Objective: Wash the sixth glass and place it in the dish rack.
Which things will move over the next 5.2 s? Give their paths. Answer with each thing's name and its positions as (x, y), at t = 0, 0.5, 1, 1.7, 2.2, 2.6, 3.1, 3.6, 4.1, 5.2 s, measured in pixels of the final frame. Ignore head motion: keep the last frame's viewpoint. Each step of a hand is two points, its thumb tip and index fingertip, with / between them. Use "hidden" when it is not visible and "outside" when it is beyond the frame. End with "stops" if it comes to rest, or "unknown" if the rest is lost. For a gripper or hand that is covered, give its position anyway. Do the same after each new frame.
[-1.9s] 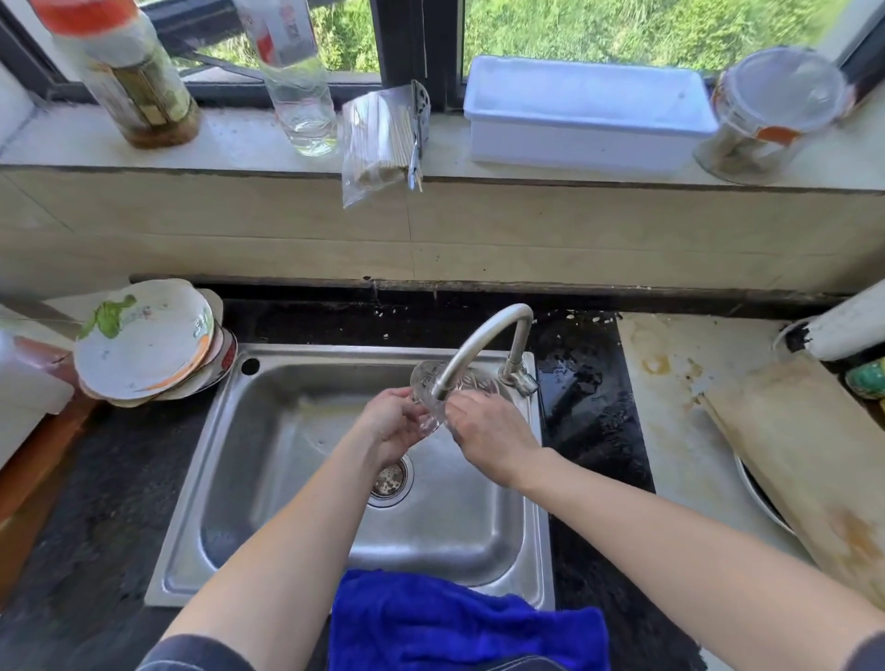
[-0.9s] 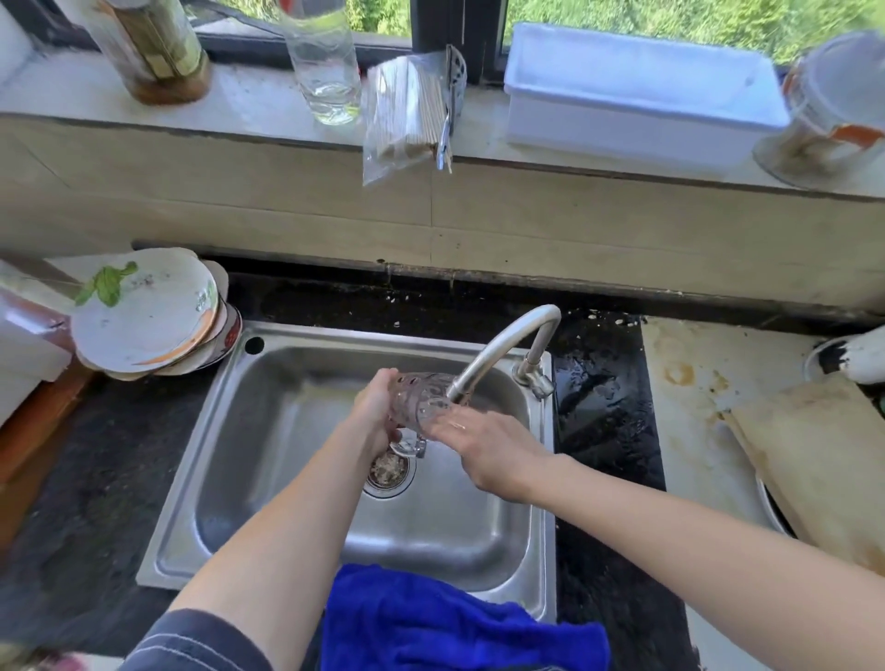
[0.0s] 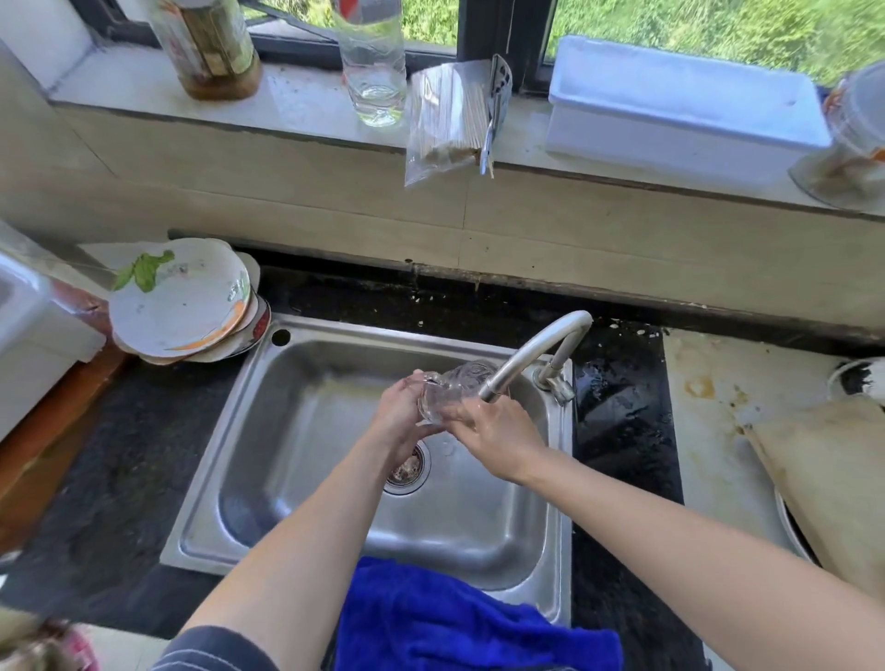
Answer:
clear glass mug with handle: (451, 394) (442, 406) (443, 386) (432, 407) (432, 410) (438, 413) (433, 412) (455, 412) (475, 431) (463, 413)
left hand: (428, 384)/(437, 379) (424, 397)/(434, 393) (420, 376)/(454, 390) (429, 390)/(447, 421) (423, 396)/(426, 408) (421, 392)/(442, 423) (407, 405)/(420, 416) (430, 377)/(455, 403) (452, 411)/(454, 422) (444, 444)/(463, 440)
right hand: (446, 418)/(443, 419) (469, 432)/(446, 416) (430, 424)/(431, 423) (448, 431)/(460, 430) (449, 440)/(441, 431) (436, 433)/(438, 432) (453, 399)/(446, 426) (484, 380)/(472, 405) (494, 375)/(493, 387) (462, 372)/(465, 377)

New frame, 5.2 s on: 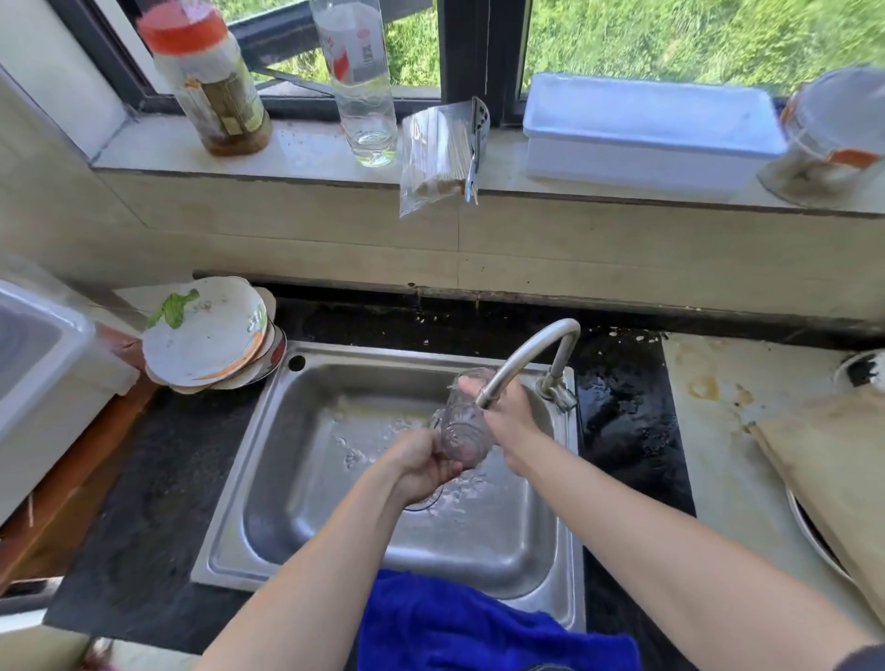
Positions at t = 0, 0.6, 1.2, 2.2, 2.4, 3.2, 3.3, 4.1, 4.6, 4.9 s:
clear glass mug with handle: (466, 422) (483, 417) (458, 416) (493, 417) (517, 441) (509, 432) (497, 438) (472, 434) (505, 428) (484, 417)
left hand: (450, 453)/(467, 448) (470, 440)/(466, 454) (422, 435)/(413, 444) (459, 418)/(452, 405) (486, 406)/(495, 392) (468, 399)/(474, 437) (460, 402)/(461, 429) (441, 405)/(438, 446) (495, 434)/(489, 436) (486, 440)/(475, 418)
right hand: (463, 383)/(466, 388) (479, 384)/(482, 389) (479, 384)/(466, 394) (498, 401)/(486, 412) (496, 398)/(492, 408) (487, 445)/(501, 389) (485, 428)/(490, 398) (468, 401)/(461, 417) (501, 402)/(479, 410) (471, 398)/(455, 409)

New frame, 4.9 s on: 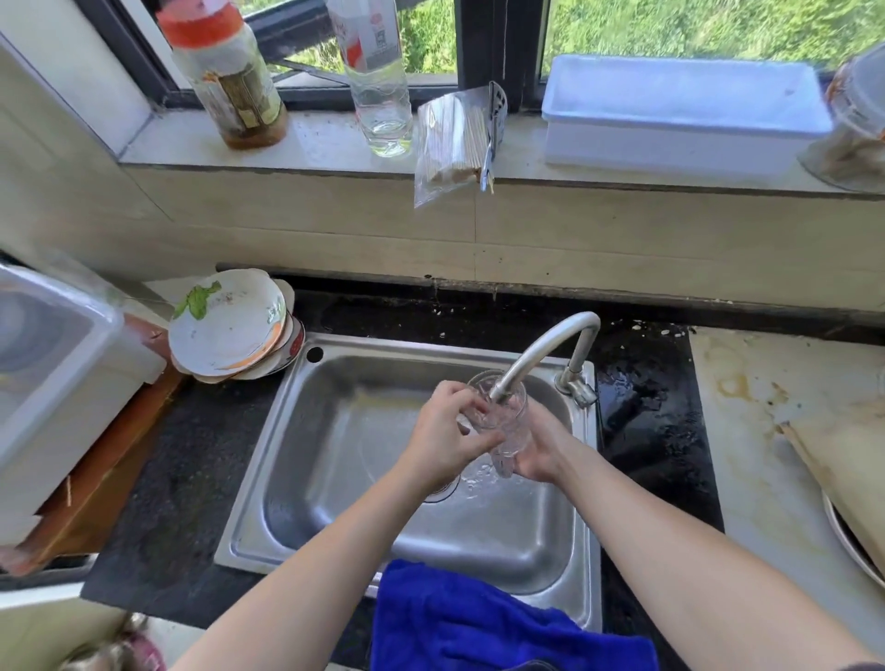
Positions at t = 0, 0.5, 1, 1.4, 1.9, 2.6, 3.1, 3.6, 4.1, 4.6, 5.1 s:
clear glass mug with handle: (499, 412) (486, 419) (503, 423) (503, 429) (510, 434) outside hidden hidden hidden hidden hidden
left hand: (500, 436)/(490, 413) (443, 396)/(451, 411) (476, 416)/(472, 429) (478, 426)/(479, 434) (465, 426)/(475, 441) (697, 556)/(692, 543) unknown
right hand: (487, 393)/(470, 403) (524, 386)/(517, 385) (572, 388)/(574, 390) (585, 380)/(581, 385) (519, 439)/(511, 467) outside unknown

